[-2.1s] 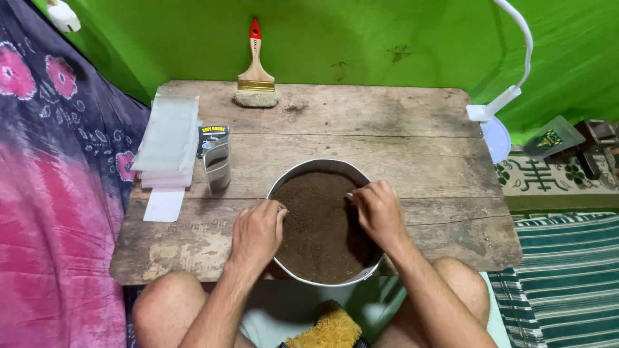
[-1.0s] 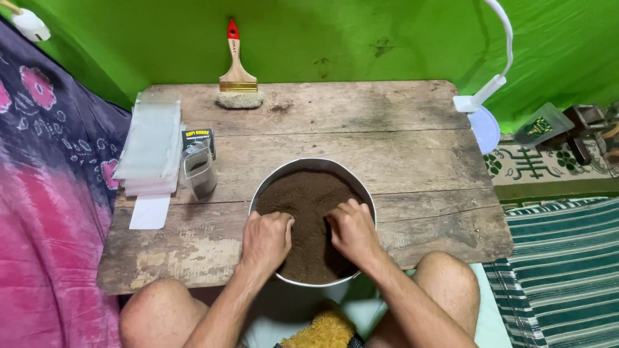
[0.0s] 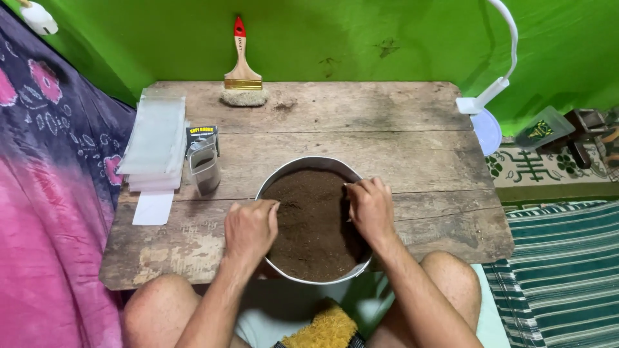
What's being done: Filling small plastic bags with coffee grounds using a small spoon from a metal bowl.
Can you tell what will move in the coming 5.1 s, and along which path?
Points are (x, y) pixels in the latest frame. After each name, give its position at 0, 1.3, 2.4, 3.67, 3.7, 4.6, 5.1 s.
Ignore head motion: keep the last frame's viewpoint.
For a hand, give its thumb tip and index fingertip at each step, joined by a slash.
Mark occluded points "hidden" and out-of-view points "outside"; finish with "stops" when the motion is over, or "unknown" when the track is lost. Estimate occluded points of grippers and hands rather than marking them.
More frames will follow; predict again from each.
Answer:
small metal spoon: (277, 205) (299, 208) (273, 211) (276, 216) (276, 217) hidden hidden
small metal spoon: (346, 187) (326, 171) (307, 199) (354, 205) (354, 205) hidden hidden
left hand: (273, 209)/(276, 208) (294, 209)/(296, 212) (269, 216)/(269, 216) (274, 221)/(275, 221) (271, 221)/(271, 222) (280, 237)/(276, 242) (276, 225)/(271, 229)
right hand: (354, 194)/(349, 191) (334, 177)/(332, 180) (317, 199)/(315, 198) (361, 211)/(359, 210) (364, 212)/(362, 211) (356, 231)/(355, 223) (356, 229)/(353, 220)

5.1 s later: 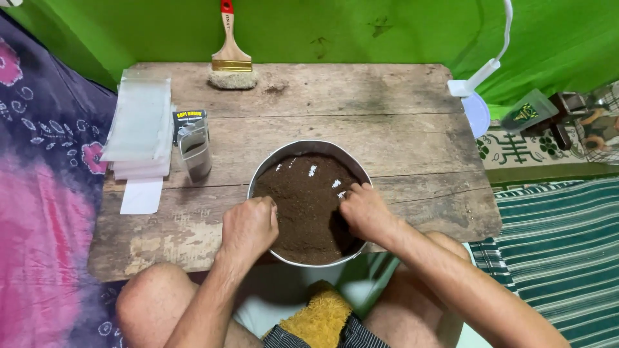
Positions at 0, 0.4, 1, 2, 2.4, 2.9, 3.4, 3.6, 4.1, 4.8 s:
small metal spoon: hidden (278, 210) (279, 210) (278, 215) (277, 213) (275, 203) (265, 203) (278, 210) (282, 212) (292, 215)
small metal spoon: hidden hidden (340, 185) (321, 167) (335, 176) (322, 200) (336, 195) (324, 208) stops
left hand: (271, 211)/(267, 215) (275, 212)/(271, 215) (276, 212)/(273, 215) (275, 213)/(273, 216) (273, 212)/(272, 212) (272, 205)/(272, 206) (261, 205)/(260, 205) (276, 211)/(276, 212) (277, 210)/(279, 211) (288, 214)/(291, 214)
right hand: (351, 215)/(347, 206) (348, 206)/(345, 199) (350, 188)/(350, 185) (324, 173)/(320, 171) (345, 182)/(341, 183) (328, 203)/(324, 203) (348, 195)/(344, 193) (330, 208)/(328, 207) (342, 201)/(338, 200) (333, 206)/(330, 206)

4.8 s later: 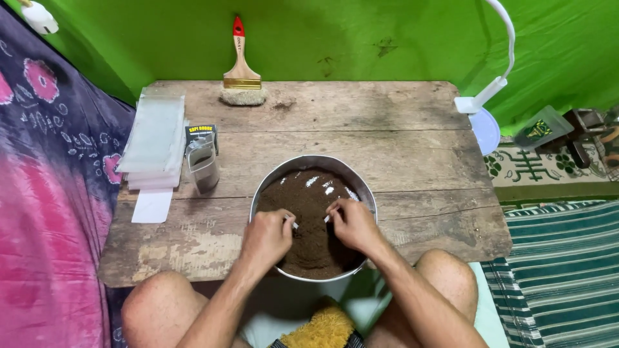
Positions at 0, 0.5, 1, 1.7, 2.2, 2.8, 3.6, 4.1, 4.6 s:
small metal spoon: (293, 224) (276, 214) (289, 215) (275, 205) (291, 210) (292, 219) (294, 233) (289, 236) (296, 224)
small metal spoon: (329, 217) (342, 203) (329, 205) (330, 198) (319, 201) hidden hidden (321, 237) (322, 239)
left hand: (288, 223)/(292, 223) (268, 213)/(272, 211) (287, 217)/(290, 218) (272, 207)/(275, 207) (287, 211)/(292, 209) (276, 225)/(275, 229) (291, 239)/(292, 242) (283, 238)/(286, 235) (295, 230)/(295, 228)
right hand: (334, 216)/(331, 215) (355, 200)/(351, 199) (334, 208)/(330, 207) (338, 201)/(334, 199) (328, 204)/(324, 202) (346, 218)/(345, 217) (337, 235)/(340, 237) (328, 234)/(330, 232) (330, 236)/(333, 236)

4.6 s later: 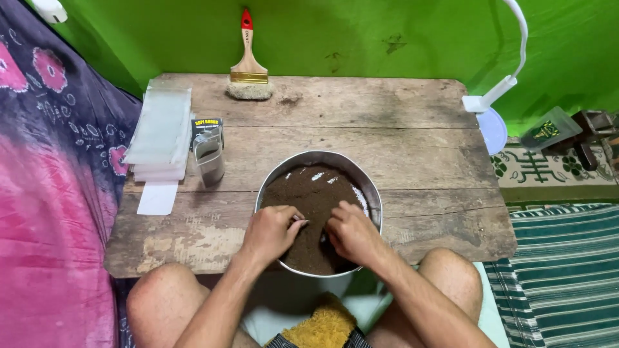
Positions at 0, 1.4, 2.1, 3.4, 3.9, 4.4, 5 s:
small metal spoon: (298, 219) (291, 220) (278, 210) stops
small metal spoon: (324, 236) (351, 220) (315, 213) (353, 190) (336, 189) (319, 188) (316, 187)
left hand: (297, 226)/(297, 224) (288, 226)/(289, 223) (276, 213)/(275, 211) stops
right hand: (332, 233)/(335, 233) (357, 220)/(359, 219) (326, 213)/(327, 212) (356, 195)/(356, 192) (346, 201)/(347, 200) (327, 198)/(325, 196) (328, 192)/(324, 188)

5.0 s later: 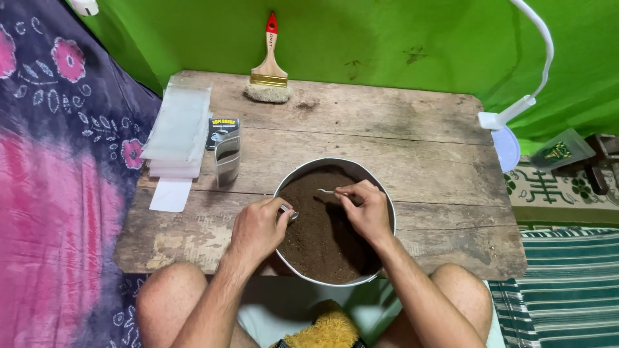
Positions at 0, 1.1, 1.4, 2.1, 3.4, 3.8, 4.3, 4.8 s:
small metal spoon: (330, 192) (308, 233) (322, 222) (325, 237) hidden (369, 223) (370, 189) (351, 199)
right hand: (342, 198)/(338, 193) (319, 240)/(320, 241) (324, 235)/(327, 238) (335, 236)/(333, 234) (378, 206)/(379, 211) (375, 223)/(375, 222) (378, 196)/(374, 195) (354, 210)/(350, 208)

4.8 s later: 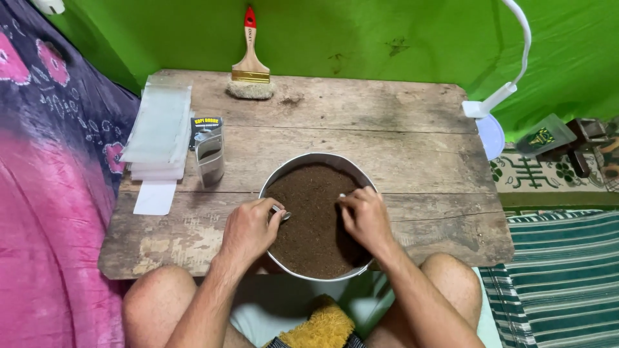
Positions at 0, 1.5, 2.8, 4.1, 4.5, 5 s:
small metal spoon: (281, 213) (270, 204) (264, 200) (270, 206) stops
small metal spoon: (342, 196) (290, 217) (292, 208) (350, 249) (335, 250) (322, 210)
left hand: (279, 215)/(280, 211) (267, 207)/(269, 203) (261, 204)/(263, 199) (266, 209)/(269, 205) stops
right hand: (346, 207)/(342, 205) (300, 211)/(294, 209) (307, 215)/(301, 215) (359, 248)/(358, 247) (339, 241)/(337, 243) (331, 208)/(326, 205)

